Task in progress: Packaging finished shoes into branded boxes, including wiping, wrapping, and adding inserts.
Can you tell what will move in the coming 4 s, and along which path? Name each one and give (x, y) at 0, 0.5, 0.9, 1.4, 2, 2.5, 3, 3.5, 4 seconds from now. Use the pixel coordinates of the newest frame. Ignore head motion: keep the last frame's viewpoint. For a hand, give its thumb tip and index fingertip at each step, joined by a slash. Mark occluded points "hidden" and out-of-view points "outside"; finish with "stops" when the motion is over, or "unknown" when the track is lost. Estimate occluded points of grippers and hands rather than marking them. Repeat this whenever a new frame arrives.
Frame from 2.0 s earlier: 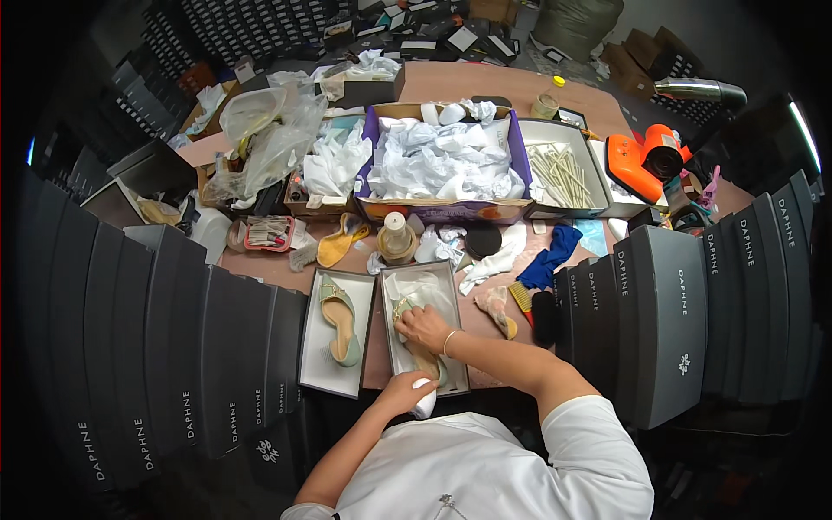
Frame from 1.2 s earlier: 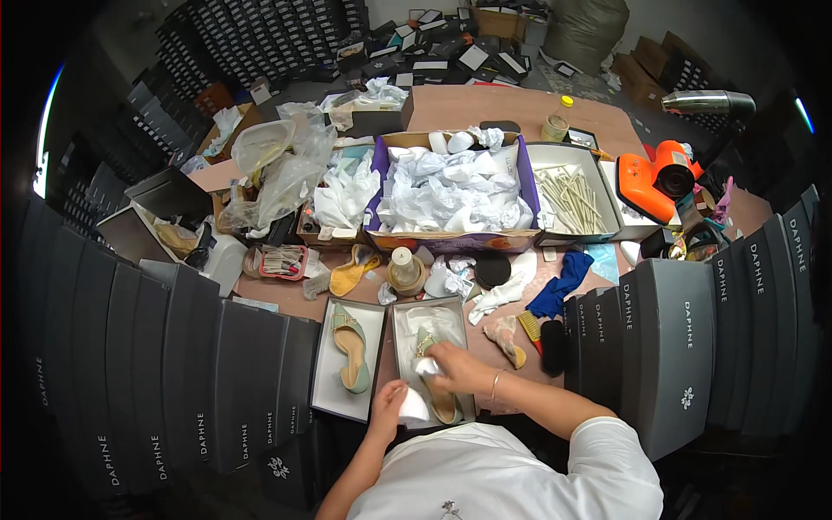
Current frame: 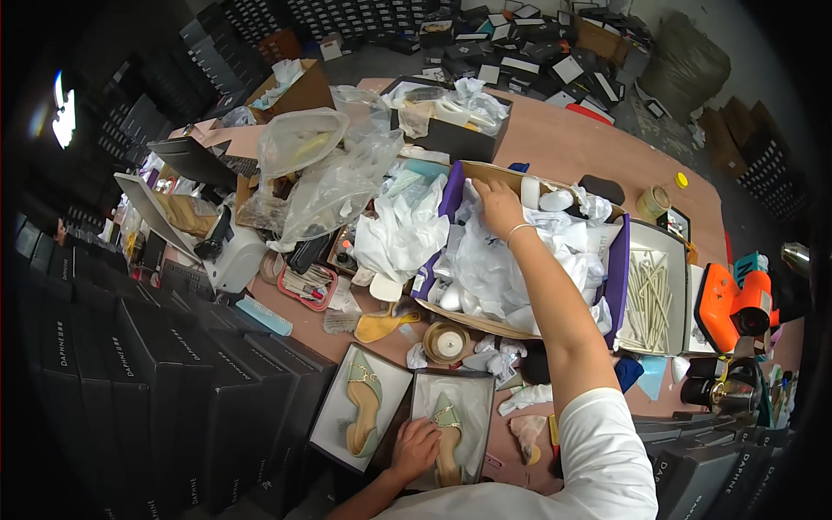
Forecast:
white pointed toe insert: hidden (458, 303) (458, 303) (458, 303) (476, 306) (458, 292) (411, 355) (438, 429) (412, 428)
white toe insert: hidden hidden hidden hidden hidden (503, 265) (531, 227) (463, 389) (438, 447)
crumpled white tissue paper: (507, 266) (529, 274) (536, 273) (535, 276) (537, 273) (533, 272) (526, 277) stops
left hand: (438, 443)/(439, 433) (441, 445)/(442, 437) (433, 439)/(434, 432) (458, 279)/(471, 269) (479, 307)/(472, 289) (453, 290)/(445, 267) (400, 362)/(398, 346) (419, 423)/(436, 417) (386, 429)/(408, 413)
right hand: (484, 206)/(475, 192) (512, 279)/(507, 274) (519, 278)/(517, 272) (507, 300)/(507, 262) (511, 291)/(511, 266) (506, 282)/(508, 254) (529, 251)/(539, 228) (456, 413)/(455, 396) (431, 461)/(448, 419)

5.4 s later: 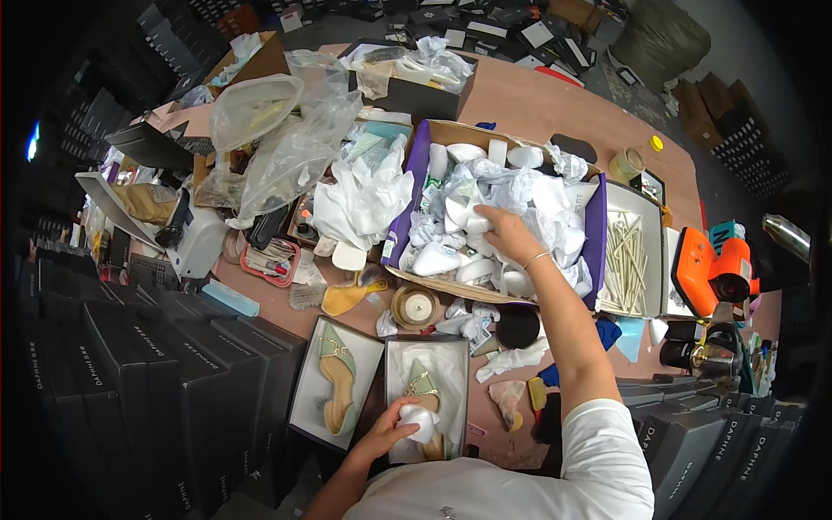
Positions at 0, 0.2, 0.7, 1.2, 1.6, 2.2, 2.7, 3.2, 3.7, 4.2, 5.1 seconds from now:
white pointed toe insert: (417, 422) (417, 425) (396, 267) (400, 269) (403, 272) (399, 260) (410, 249) (428, 238) (420, 243) (420, 239) (402, 357)
white toe insert: hidden hidden hidden hidden hidden hidden (473, 223) (433, 178) hidden hidden hidden
white toe insert: hidden hidden hidden hidden hidden hidden hidden hidden (425, 191) (430, 180) (425, 340)
left hand: (416, 426)/(416, 402) (410, 426)/(415, 403) (396, 275)/(374, 236) (383, 261)/(386, 244) (385, 266)/(388, 247) (375, 253)/(385, 238) (386, 241)/(396, 228) (413, 227)/(414, 217) (399, 235)/(404, 221) (393, 229)/(405, 218) (384, 344)/(404, 319)
right hand: (490, 232)/(478, 210) (491, 230)/(479, 208) (490, 233)/(473, 212) (497, 223)/(496, 205) (474, 249)/(472, 245) (471, 259)/(471, 258) (473, 247)/(478, 214) (488, 207)/(484, 187) (431, 203)/(428, 176) (430, 191)/(431, 165) (449, 350)/(449, 328)

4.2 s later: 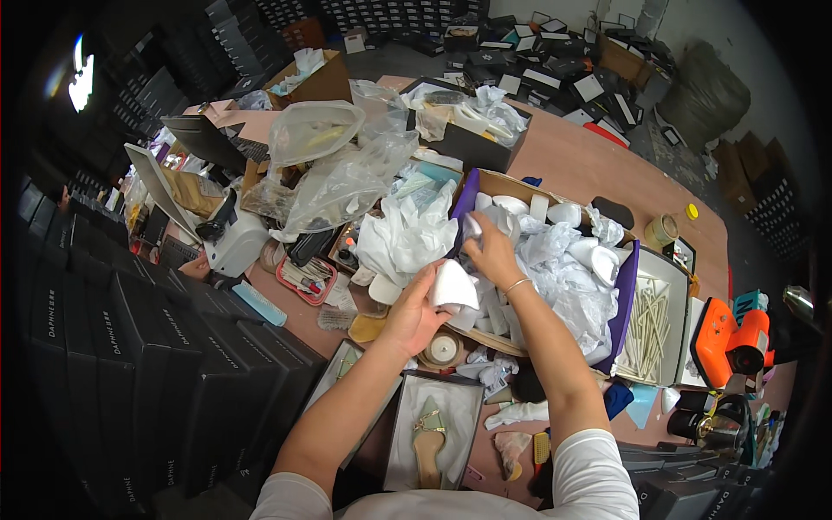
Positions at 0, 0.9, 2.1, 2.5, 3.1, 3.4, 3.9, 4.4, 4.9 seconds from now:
pale green pointed shoe: (429, 441) (429, 441) (426, 444) (422, 458) (422, 458) (422, 458) (426, 450) stops
white pointed toe insert: (455, 286) (413, 407) (426, 505) (360, 460) (411, 444) (440, 436) (434, 431) (429, 439) (424, 448)
white toe insert: (472, 229) (444, 382) (436, 443) (425, 469) (441, 472) (447, 485) (454, 489) (456, 488) (442, 485)
left hand: (431, 273)/(444, 263) (404, 380)/(427, 360) (429, 503)/(433, 490) (353, 443)/(366, 434) (405, 430)/(411, 418) (437, 429)/(433, 415) (439, 448)/(444, 433) (440, 425)/(445, 396) (440, 421)/(445, 395)
right hand: (470, 240)/(475, 214) (465, 395)/(469, 375) (441, 450)/(437, 440) (435, 475)/(437, 461) (446, 483)/(450, 470) (451, 492)/(457, 480) (453, 493)/(458, 481) (454, 493)/(460, 481) (448, 492)/(454, 480)

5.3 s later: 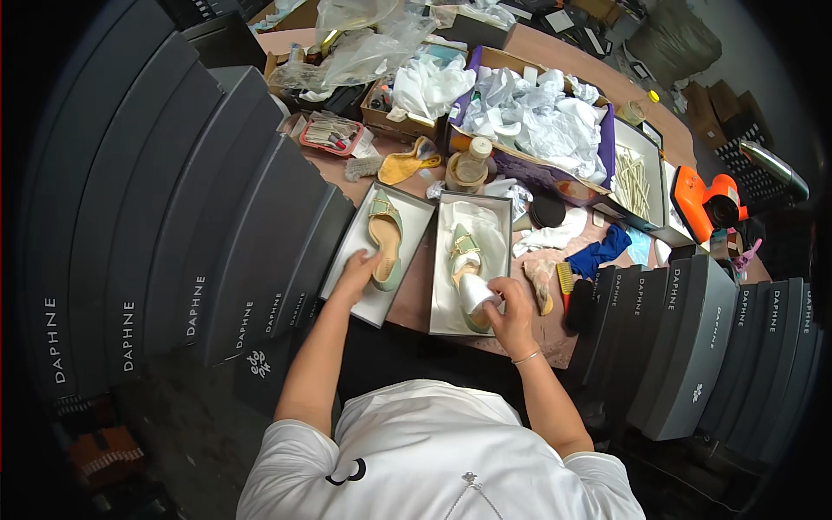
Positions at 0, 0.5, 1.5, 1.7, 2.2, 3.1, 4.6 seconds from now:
pale green pointed shoe: (467, 269) (467, 269) (467, 269) (467, 269) (468, 281) (496, 296) (478, 264)
pale green pointed shoe: (385, 238) (401, 264) (430, 310) (428, 302) (393, 270) (437, 284) (425, 259)
white toe insert: (476, 292) (412, 265) (433, 283) (429, 271) (398, 255) hidden hidden
left hand: (378, 252)/(373, 249) (400, 297)/(401, 281) (423, 340)/(424, 321) (416, 331)/(424, 314) (388, 275)/(379, 257) (423, 324)/(439, 310) (407, 258)/(434, 275)
right hand: (487, 303)/(491, 287) (426, 277)/(426, 258) (415, 293)/(447, 240) (415, 283)/(451, 230) (475, 309)/(490, 288) (479, 338)/(468, 321) (476, 301)/(453, 289)

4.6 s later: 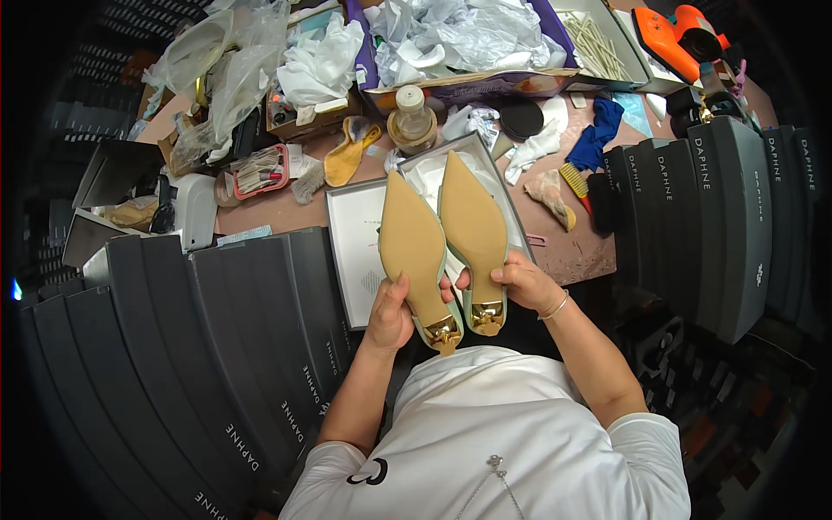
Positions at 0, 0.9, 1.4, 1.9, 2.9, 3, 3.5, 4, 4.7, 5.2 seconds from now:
pale green pointed shoe: (474, 238) (447, 256) (463, 279) (469, 285) (453, 318) (453, 306) (444, 307) (431, 261) (549, 213) (540, 227)
pale green pointed shoe: (416, 257) (378, 266) stops
yellow brush with red handle: (576, 183) (576, 183) (574, 185) (564, 176) (522, 188) (434, 331) (458, 289) (549, 174) stops
white fabric shoe bag: (435, 182) (435, 182) (435, 182) (435, 182) (435, 182) (435, 182) (435, 182) (435, 182) (482, 203) (480, 271)
left hand: (396, 272)/(435, 266) (388, 255)/(407, 242) (410, 238)/(470, 237) (437, 241)/(481, 238) (422, 264)/(474, 264) (418, 260)/(468, 259) (404, 255)/(453, 247) (377, 216)/(421, 195) (460, 211)/(453, 210) (441, 234)/(445, 223)
right hand: (492, 272)/(463, 269) (456, 258)/(431, 272) (579, 208)/(584, 192) (569, 185)/(574, 158) (529, 252)/(515, 226) (500, 286)/(481, 263) (521, 286)/(508, 256) (479, 303)/(462, 272) (547, 255)/(570, 218) (516, 253)/(500, 243)

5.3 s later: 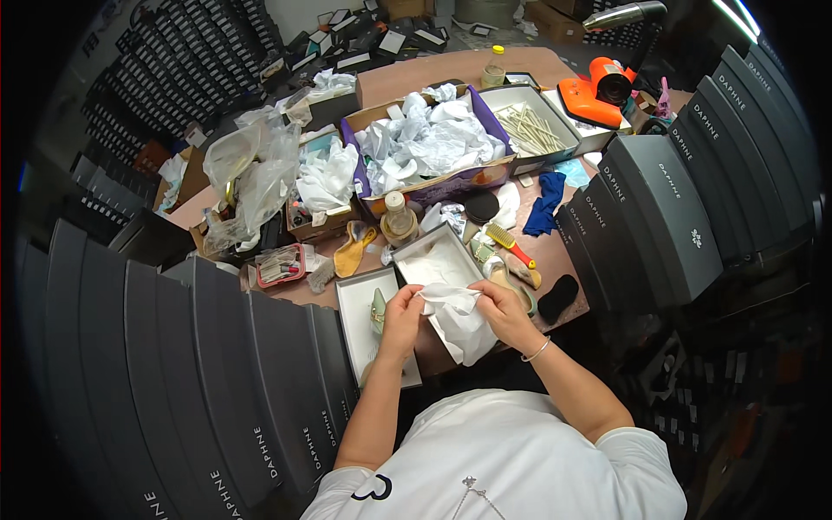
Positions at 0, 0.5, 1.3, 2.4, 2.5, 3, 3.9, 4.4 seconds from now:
pale green pointed shoe: (499, 276) (499, 276) (527, 305) (477, 300) (483, 311) (503, 327) (478, 295) (522, 314)
white fabric shoe bag: (456, 318) (450, 306) (407, 266) (456, 274) (461, 300) (489, 315) (475, 293) (535, 300)
left hand: (420, 294)/(425, 286) (413, 328)/(414, 324) (413, 266)/(409, 265) (489, 352)/(495, 337) (495, 364)/(503, 353) (401, 301)/(398, 288) (443, 326)/(455, 316) (514, 356)/(499, 324)
right hand: (481, 298)/(468, 296) (475, 304)/(463, 302) (553, 340)/(539, 315) (500, 318)/(477, 299) (506, 312)/(479, 295) (504, 341)/(504, 312) (462, 331)/(461, 298) (538, 317)/(525, 301)

